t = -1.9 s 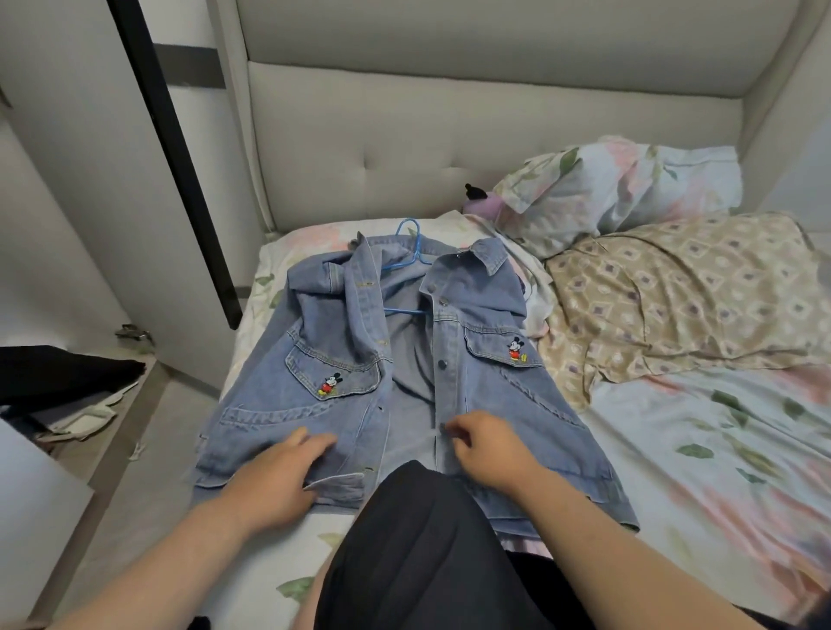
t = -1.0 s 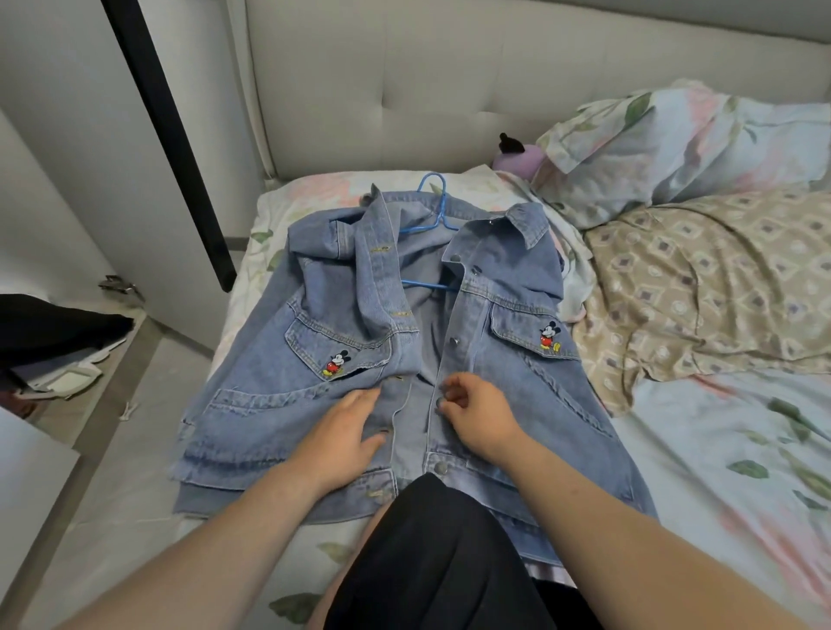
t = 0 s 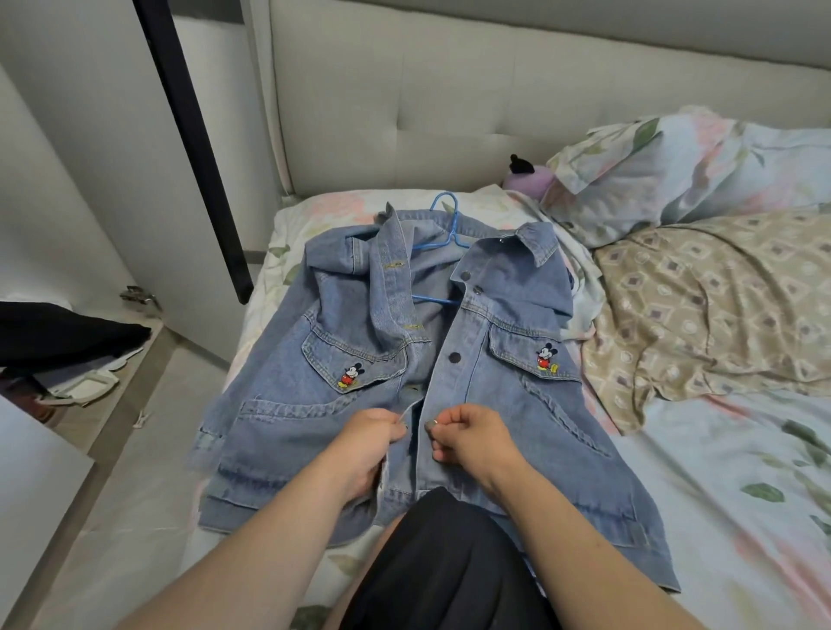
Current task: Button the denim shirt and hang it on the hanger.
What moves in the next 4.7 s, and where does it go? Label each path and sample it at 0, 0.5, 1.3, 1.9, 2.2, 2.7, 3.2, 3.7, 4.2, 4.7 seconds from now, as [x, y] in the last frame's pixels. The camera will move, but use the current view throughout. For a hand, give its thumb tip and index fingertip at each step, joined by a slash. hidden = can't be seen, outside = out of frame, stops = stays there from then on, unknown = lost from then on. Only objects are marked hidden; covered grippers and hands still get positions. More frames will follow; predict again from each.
blue denim shirt with Mickey patches: [426, 370] [428, 375] [429, 377] [429, 379] [430, 380] [429, 378] [431, 381] [434, 382] stops
left hand: [403, 436]/[410, 432] [404, 428]/[414, 421] [412, 448]/[417, 441] [424, 454]/[429, 446] [423, 450]/[424, 451] [423, 446]/[420, 454] [425, 406]/[416, 372] [424, 387]/[409, 380] [429, 388]/[422, 400] [441, 388]/[430, 407]
right hand: [429, 431]/[437, 428] [429, 441]/[428, 441] [433, 448]/[431, 443] [429, 440]/[430, 447] [434, 443]/[436, 450] [442, 447]/[433, 443] [454, 389]/[445, 391] [456, 390]/[455, 391] [450, 394]/[451, 390] [445, 394]/[446, 394]

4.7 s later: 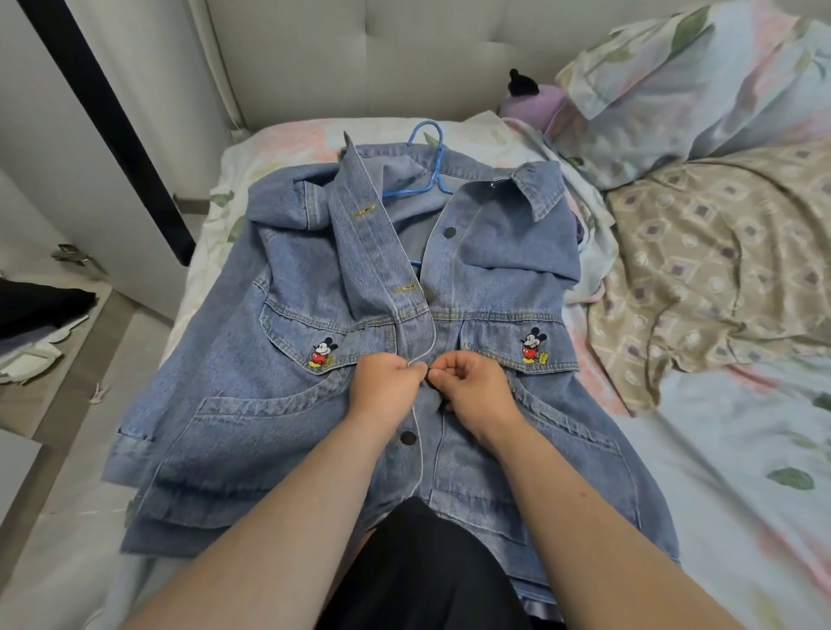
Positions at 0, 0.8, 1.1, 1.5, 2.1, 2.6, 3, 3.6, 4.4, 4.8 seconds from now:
blue denim shirt with Mickey patches: [418, 364] [422, 364] [422, 365] [423, 367] [423, 369] [425, 359] [422, 351] [408, 344] stops
left hand: [422, 366]/[408, 390] [425, 383]/[429, 386] [427, 385]/[427, 386] [418, 388]/[423, 383] [427, 387]/[419, 385] [401, 302]/[416, 292] [422, 289]/[419, 271] [400, 310]/[405, 305] [408, 305]/[418, 298] [408, 310]/[419, 301]
right hand: [427, 373]/[428, 374] [425, 370]/[439, 377] [439, 381]/[443, 368] [427, 385]/[435, 368] [426, 364]/[431, 373] [451, 289]/[438, 290] [435, 299]/[432, 305] [415, 300]/[417, 294] [411, 303]/[416, 296] [413, 308]/[410, 302]

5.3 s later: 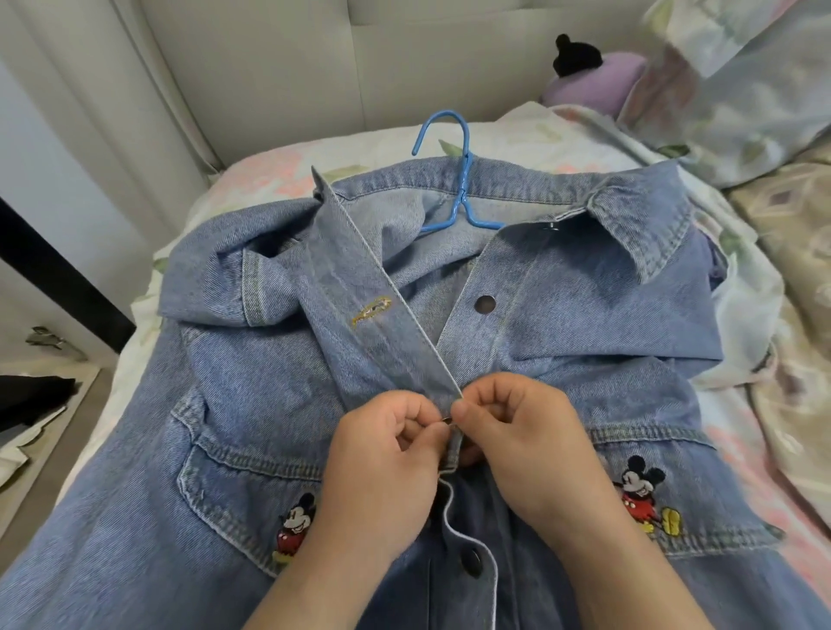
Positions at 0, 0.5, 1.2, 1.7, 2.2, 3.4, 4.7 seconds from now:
blue denim shirt with Mickey patches: [439, 494] [438, 495] [426, 439] [427, 443] [457, 423] [465, 426] [467, 433]
left hand: [442, 426]/[447, 433] [425, 420]/[430, 423] [400, 247]/[343, 244] [371, 326]/[367, 362] [473, 302]/[483, 299] [495, 314]/[499, 308] [510, 326]/[489, 309]
right hand: [450, 404]/[458, 419] [436, 433]/[443, 419] [481, 284]/[475, 278] [486, 315]/[488, 322] [479, 314]/[483, 304] [474, 317]/[473, 314] [487, 309]/[483, 296]

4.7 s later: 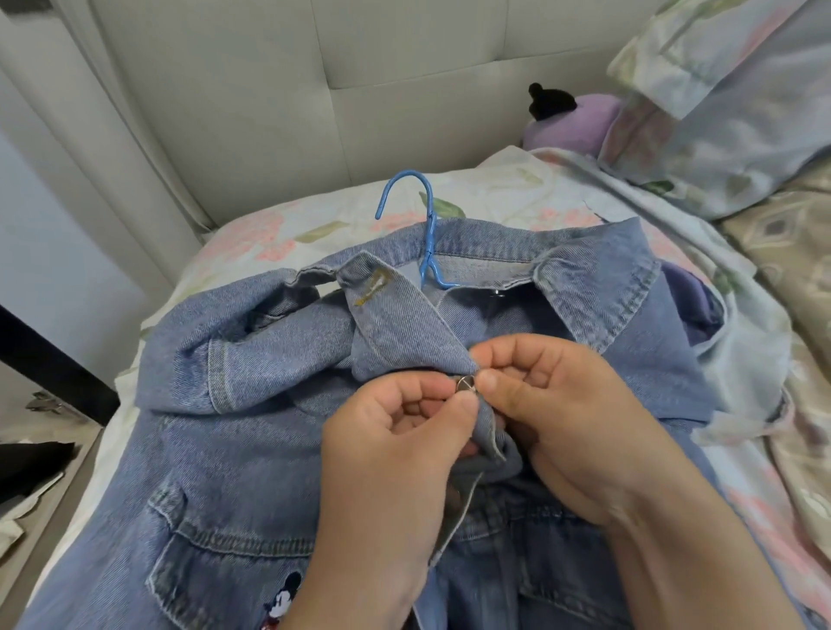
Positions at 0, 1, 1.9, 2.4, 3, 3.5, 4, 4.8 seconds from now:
blue denim shirt with Mickey patches: [448, 530] [436, 531] [429, 535] [434, 519] [441, 510] [443, 509] [443, 500] [439, 506]
left hand: [490, 402]/[468, 382] [453, 407]/[460, 388] [399, 378]/[386, 387] [456, 320]/[487, 292] [446, 338]/[446, 298] [458, 358]/[435, 335] [440, 363]/[423, 373] [414, 363]/[444, 342]
right hand: [465, 384]/[458, 372] [443, 403]/[460, 383] [456, 464]/[492, 493] [533, 356]/[478, 300] [544, 350]/[512, 335] [542, 399]/[532, 388] [522, 345]/[511, 339] [537, 388]/[529, 392]

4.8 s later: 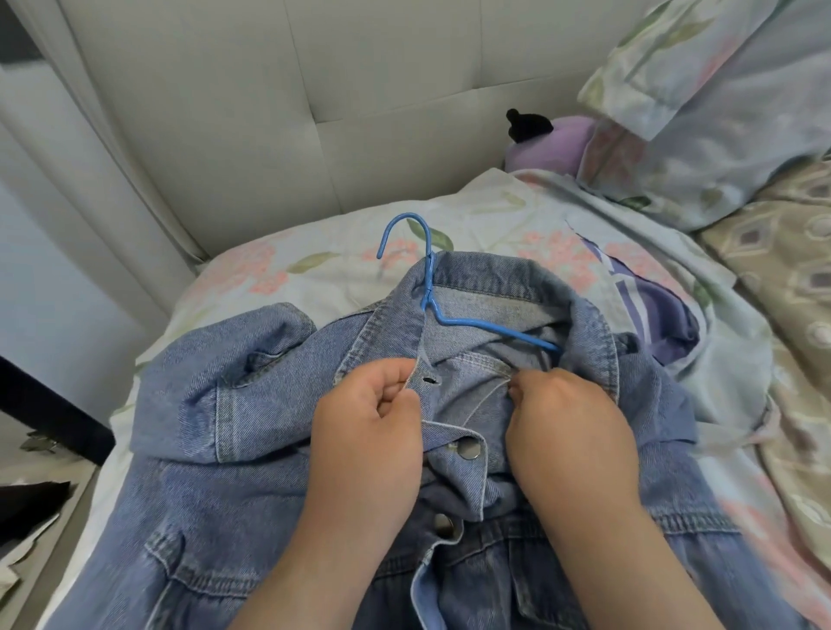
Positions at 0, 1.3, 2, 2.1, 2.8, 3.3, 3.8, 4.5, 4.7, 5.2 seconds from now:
blue denim shirt with Mickey patches: [439, 533] [460, 534] [449, 545] [452, 546] [464, 546] [461, 547] [447, 538] [442, 531] [443, 533] [436, 539]
blue wire hanger: [430, 304] [430, 304] [430, 304] [430, 304] [430, 304] [430, 304] [430, 304] [424, 302] [417, 315] [409, 333]
left hand: [406, 389]/[434, 368] [497, 379]/[510, 350] [492, 392]/[492, 407] [489, 395]/[497, 382] [486, 395]/[503, 388] [479, 388]/[482, 402] [489, 370]/[484, 382] [384, 332]/[332, 367] [382, 350]/[322, 381] [349, 363]/[328, 400]
right hand: [530, 406]/[523, 411] [491, 382]/[501, 376] [489, 391]/[483, 391] [489, 386]/[484, 383] [504, 369]/[496, 390] [485, 369]/[494, 382] [514, 363]/[519, 366] [541, 350]/[564, 349] [532, 357]/[566, 369] [509, 368]/[552, 373]

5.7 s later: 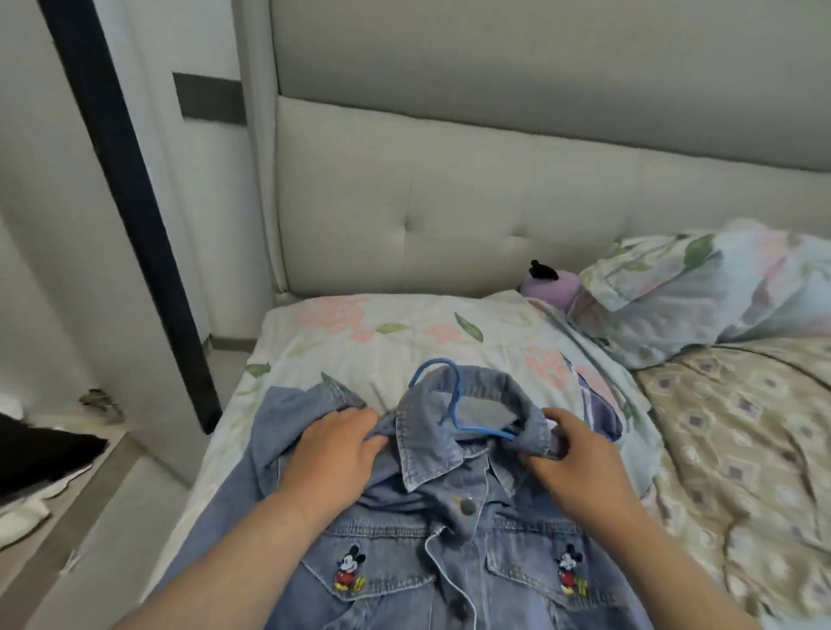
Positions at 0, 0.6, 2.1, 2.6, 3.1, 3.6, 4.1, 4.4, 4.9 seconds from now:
blue denim shirt with Mickey patches: [448, 559] outside hidden hidden hidden hidden hidden hidden hidden
blue wire hanger: [453, 413] outside hidden hidden hidden hidden hidden hidden hidden
right hand: [517, 449]/[527, 433] outside unknown

